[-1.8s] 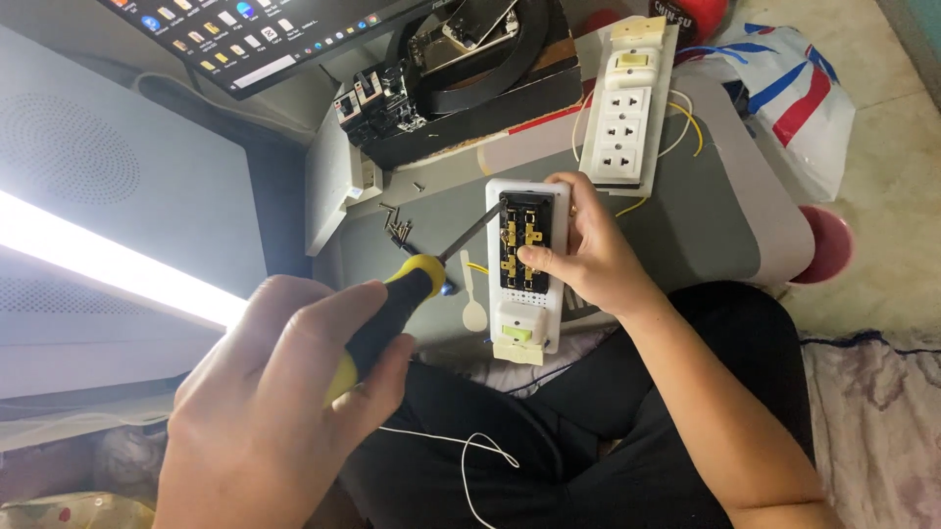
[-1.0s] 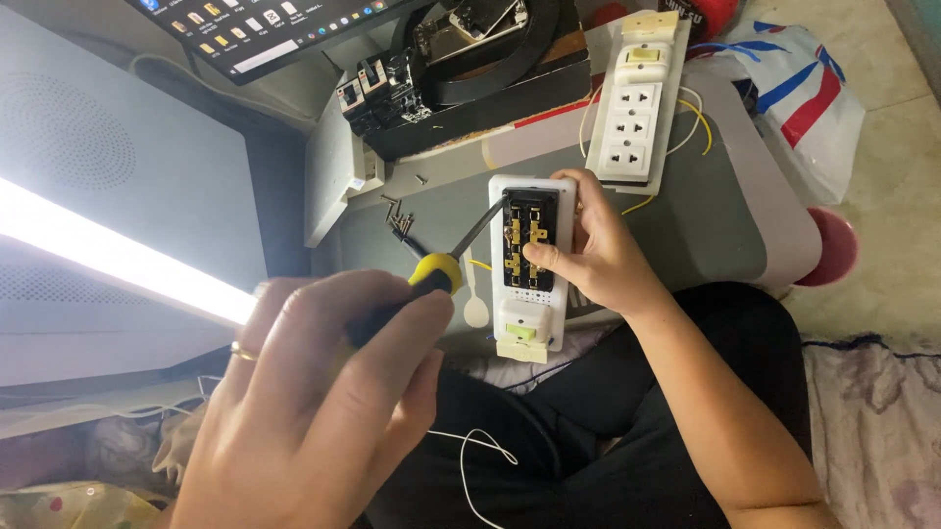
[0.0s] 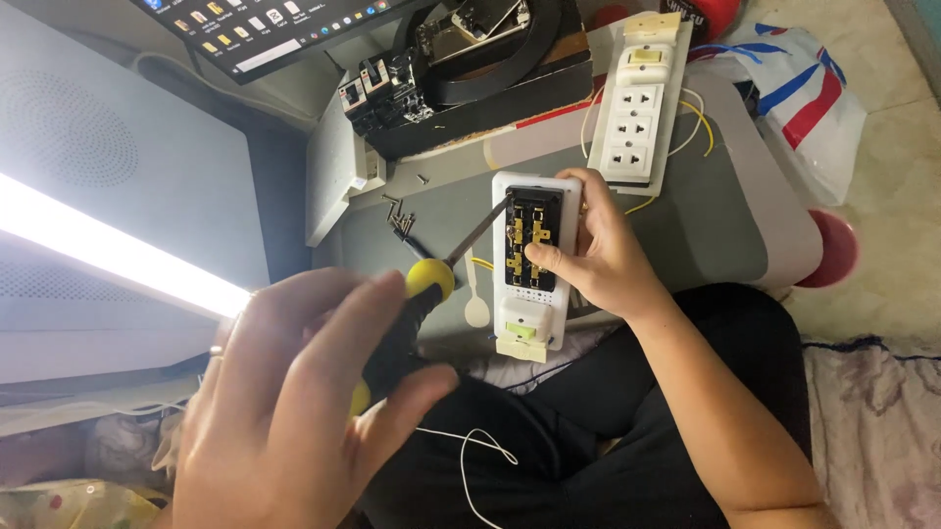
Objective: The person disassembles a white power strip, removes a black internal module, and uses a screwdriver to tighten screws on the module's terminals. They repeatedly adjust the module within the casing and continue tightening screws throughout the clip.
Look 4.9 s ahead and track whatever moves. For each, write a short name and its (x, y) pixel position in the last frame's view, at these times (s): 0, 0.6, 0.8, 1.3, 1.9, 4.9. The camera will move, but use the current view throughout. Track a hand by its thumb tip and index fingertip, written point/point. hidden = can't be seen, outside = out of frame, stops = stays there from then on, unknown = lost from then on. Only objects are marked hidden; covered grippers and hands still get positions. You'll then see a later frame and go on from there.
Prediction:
white power strip with exposed black module: (534, 264) (535, 264) (533, 264) (534, 264) (534, 264) (548, 246)
left hand: (441, 354)/(382, 282) (435, 364)/(365, 266) (438, 333)/(378, 269) (407, 320)/(399, 267) (372, 302)/(353, 246) unknown
right hand: (529, 248)/(549, 193) (531, 247)/(551, 192) (529, 249)/(551, 192) (531, 247)/(550, 195) (530, 248)/(550, 194) (542, 232)/(569, 177)

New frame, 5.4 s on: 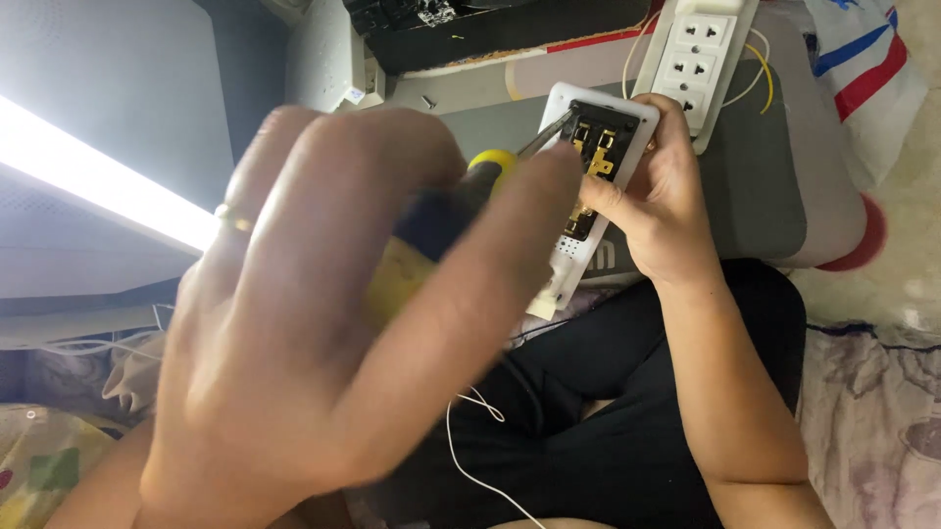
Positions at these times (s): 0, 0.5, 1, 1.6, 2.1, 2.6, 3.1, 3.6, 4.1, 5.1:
white power strip with exposed black module: (582, 197) (568, 201) (613, 175) (638, 177) (595, 185) (497, 142) (467, 209) (463, 219) (578, 182) (572, 181)
yellow and black screwdriver: hidden hidden (330, 230) (340, 282) (360, 256) hidden hidden hidden (357, 250) (357, 250)
right hand: (580, 181)/(621, 115) (575, 190)/(612, 117) (646, 160)/(687, 102) (687, 180)/(736, 89) (666, 202)/(712, 104) (691, 192)/(639, 116) (556, 252)/(538, 223) (524, 275)/(497, 229) (652, 232)/(629, 222) (615, 235)/(584, 184)

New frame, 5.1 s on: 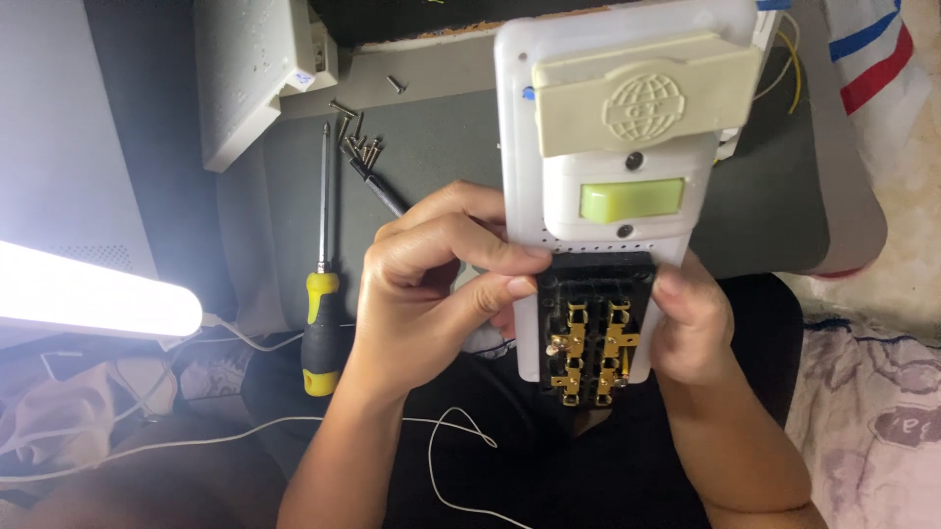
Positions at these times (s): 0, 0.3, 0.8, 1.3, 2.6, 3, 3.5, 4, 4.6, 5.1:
white power strip with exposed black module: (617, 213) (616, 212) (626, 204) (751, 178) (746, 154) (723, 165) (715, 182) (694, 179) (725, 170) (727, 160)
left hand: (534, 280)/(536, 265) (535, 281)/(540, 267) (536, 279)/(536, 252) (586, 293)/(574, 196) (564, 291)/(524, 216) (560, 287)/(543, 241) (556, 264)/(558, 231) (540, 246)/(552, 216) (577, 315)/(577, 253) (583, 306)/(583, 248)
right hand: (656, 271)/(610, 201) (662, 272)/(622, 198) (677, 267)/(658, 190) (733, 241)/(723, 157) (766, 289)/(758, 151) (743, 295)/(749, 136) (708, 324)/(767, 139) (653, 332)/(740, 169) (740, 288)/(743, 128) (744, 269)/(747, 113)

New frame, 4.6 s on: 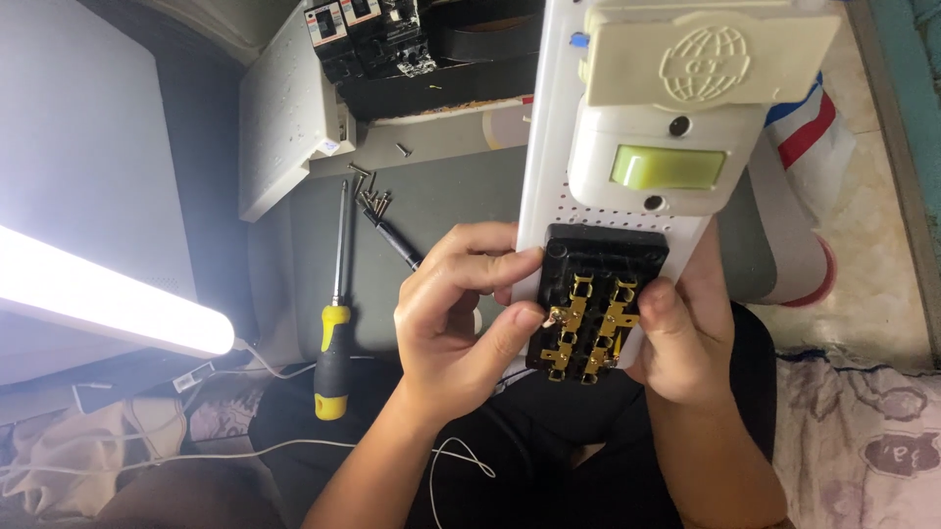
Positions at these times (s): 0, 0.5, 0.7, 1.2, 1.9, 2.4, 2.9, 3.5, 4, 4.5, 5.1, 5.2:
white power strip with exposed black module: (632, 198) (634, 192) (636, 196) (627, 187) (588, 163) (593, 172) (584, 171) (580, 168) (577, 173) (581, 165) (599, 170) (600, 170)
left hand: (533, 307)/(532, 261) (538, 300)/(537, 257) (536, 304)/(539, 262) (534, 294)/(536, 255) (524, 254)/(527, 217) (527, 261)/(526, 226) (518, 255)/(506, 209) (520, 242)/(505, 184) (513, 242)/(510, 191) (510, 243)/(514, 195) (519, 253)/(523, 196) (520, 254)/(524, 197)
right hand: (655, 284)/(653, 172) (658, 271)/(656, 162) (659, 272)/(646, 176) (652, 267)/(653, 160) (622, 215)/(617, 133) (622, 219)/(621, 135) (561, 275)/(592, 145) (552, 240)/(584, 148) (549, 246)/(578, 156) (557, 230)/(579, 153) (571, 235)/(592, 159) (572, 238)/(596, 159)

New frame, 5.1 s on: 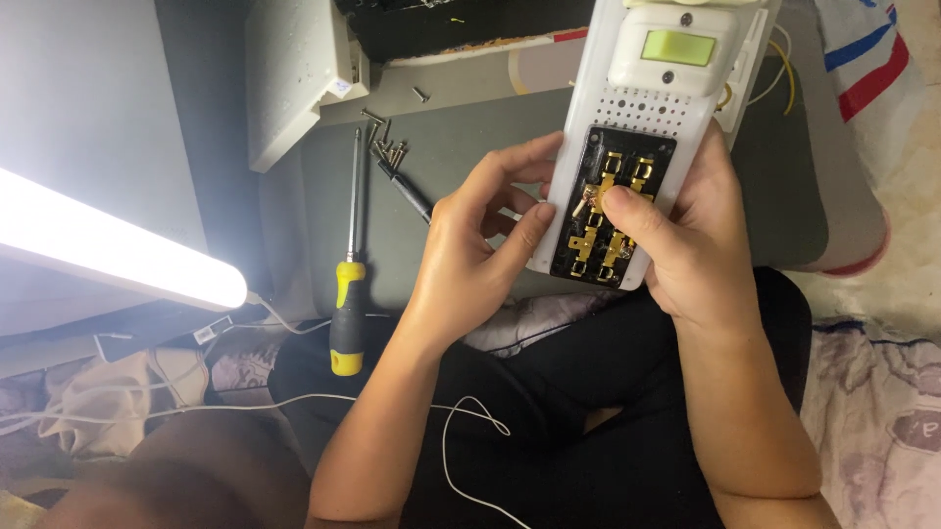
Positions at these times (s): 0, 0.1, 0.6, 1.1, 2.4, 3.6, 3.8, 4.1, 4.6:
white power strip with exposed black module: (647, 110) (648, 110) (634, 112) (632, 125) (618, 123) (662, 121) (657, 120) (655, 122) (660, 128)
right hand: (610, 186)/(637, 99) (610, 190)/(642, 100) (599, 189)/(629, 85) (606, 200)/(645, 98) (576, 203)/(616, 90) (593, 213)/(648, 85) (594, 222)/(642, 90) (595, 220)/(645, 82) (608, 230)/(656, 79)

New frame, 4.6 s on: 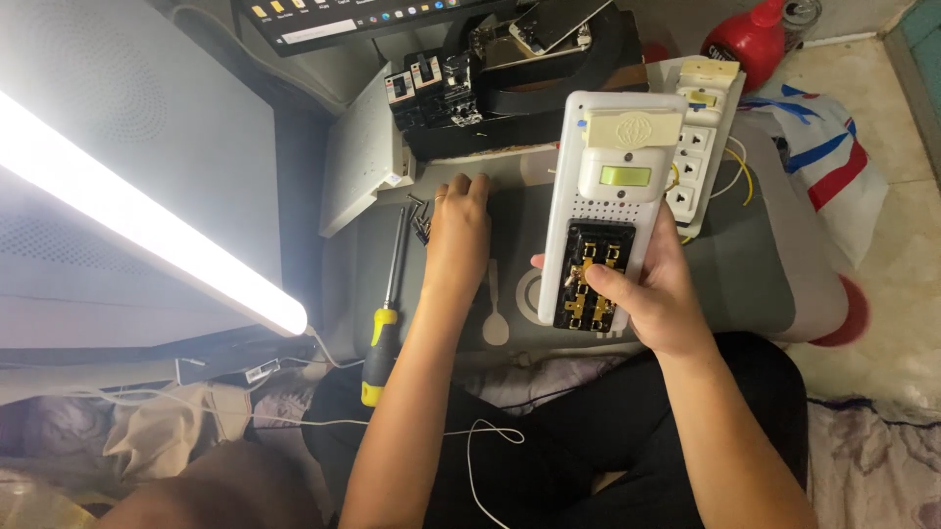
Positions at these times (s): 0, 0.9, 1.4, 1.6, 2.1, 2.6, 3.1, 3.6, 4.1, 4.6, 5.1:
white power strip with exposed black module: (610, 212) (610, 213) (614, 224) (616, 228) (617, 228) (599, 232) (592, 234) (590, 229) (585, 222) (600, 218) (604, 227)
left hand: (472, 213)/(483, 190) (446, 231)/(477, 165) (465, 225)/(485, 187) (468, 221)/(492, 203) (503, 231)/(516, 205) (504, 244)/(516, 246) (531, 252)/(532, 256) (538, 255)/(535, 253) (528, 248)/(528, 241) (411, 342)/(395, 310) (389, 352)/(375, 321)
right hand: (575, 281)/(609, 180) (577, 277)/(610, 184) (581, 298)/(609, 200) (578, 304)/(616, 205) (582, 304)/(609, 207) (572, 298)/(609, 208) (563, 300)/(598, 216) (560, 288)/(601, 204) (556, 272)/(595, 198) (547, 279)/(596, 192) (555, 271)/(599, 197)

